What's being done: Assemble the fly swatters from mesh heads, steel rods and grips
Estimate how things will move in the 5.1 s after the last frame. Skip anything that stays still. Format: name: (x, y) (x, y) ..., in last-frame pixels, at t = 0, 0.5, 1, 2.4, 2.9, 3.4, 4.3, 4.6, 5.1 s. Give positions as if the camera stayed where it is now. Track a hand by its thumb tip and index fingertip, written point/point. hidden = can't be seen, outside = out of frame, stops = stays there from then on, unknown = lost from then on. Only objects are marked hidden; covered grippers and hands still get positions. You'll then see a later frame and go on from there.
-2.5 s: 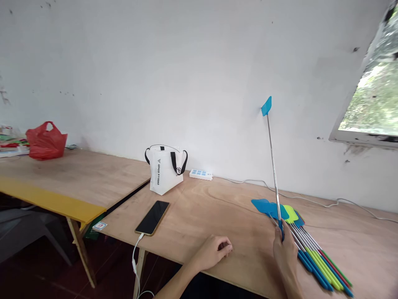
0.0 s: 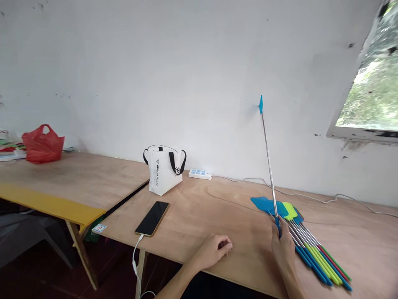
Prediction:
blue telescopic fly swatter: (270, 166) (265, 169) (265, 168) (256, 170) (249, 174) (247, 175) (250, 173) (251, 174) (252, 171)
right hand: (274, 224)/(277, 216) (272, 224)/(275, 216) (276, 223)/(274, 218) (272, 222)/(271, 220) (266, 222)/(268, 220) (264, 223)/(268, 225) (269, 222)/(268, 224) stops

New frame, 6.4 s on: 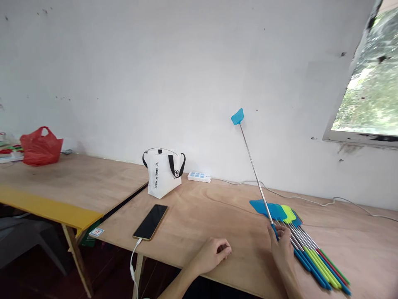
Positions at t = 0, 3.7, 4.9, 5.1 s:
blue telescopic fly swatter: (255, 173) (291, 181) (300, 194) (300, 196)
right hand: (269, 225)/(274, 229) (279, 225)/(282, 228) (283, 228)/(279, 228) (282, 228)/(280, 229)

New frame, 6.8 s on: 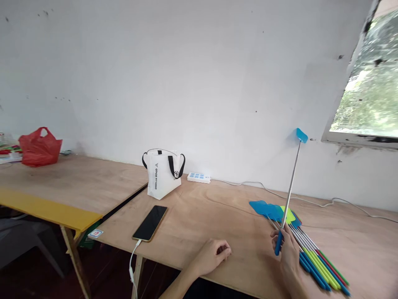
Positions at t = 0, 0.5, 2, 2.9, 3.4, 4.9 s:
blue telescopic fly swatter: (290, 189) (284, 186) (276, 181) (272, 179) (267, 174) hidden
right hand: (280, 226)/(278, 220) (272, 225)/(281, 217) (272, 226)/(275, 217) (276, 225)/(275, 217) (272, 225)/(275, 219) unknown

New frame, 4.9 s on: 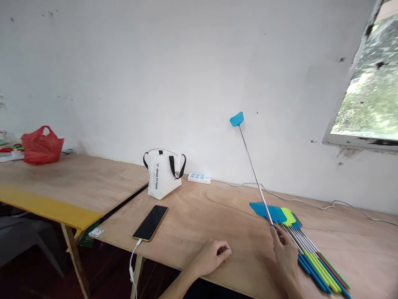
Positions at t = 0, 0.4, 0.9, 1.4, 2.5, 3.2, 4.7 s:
blue telescopic fly swatter: hidden (246, 182) (244, 183) (236, 189) (247, 165) (243, 143) (270, 134)
left hand: (230, 251)/(233, 260) (231, 251)/(232, 260) (230, 251)/(233, 260) (230, 251)/(232, 260) (231, 253)/(233, 261) (230, 253)/(233, 261) (231, 244)/(232, 247)

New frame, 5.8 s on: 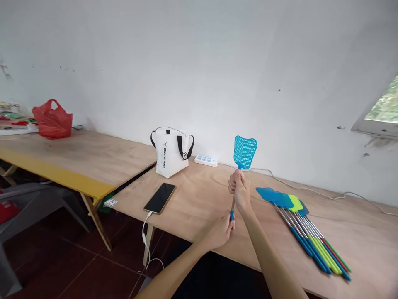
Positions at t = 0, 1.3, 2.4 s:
blue telescopic fly swatter: (238, 183) (245, 196) hidden
left hand: (233, 222)/(234, 228) (235, 225)/(241, 215) (241, 235)/(245, 231)
right hand: (239, 170)/(238, 184) (245, 199)/(237, 208) unknown

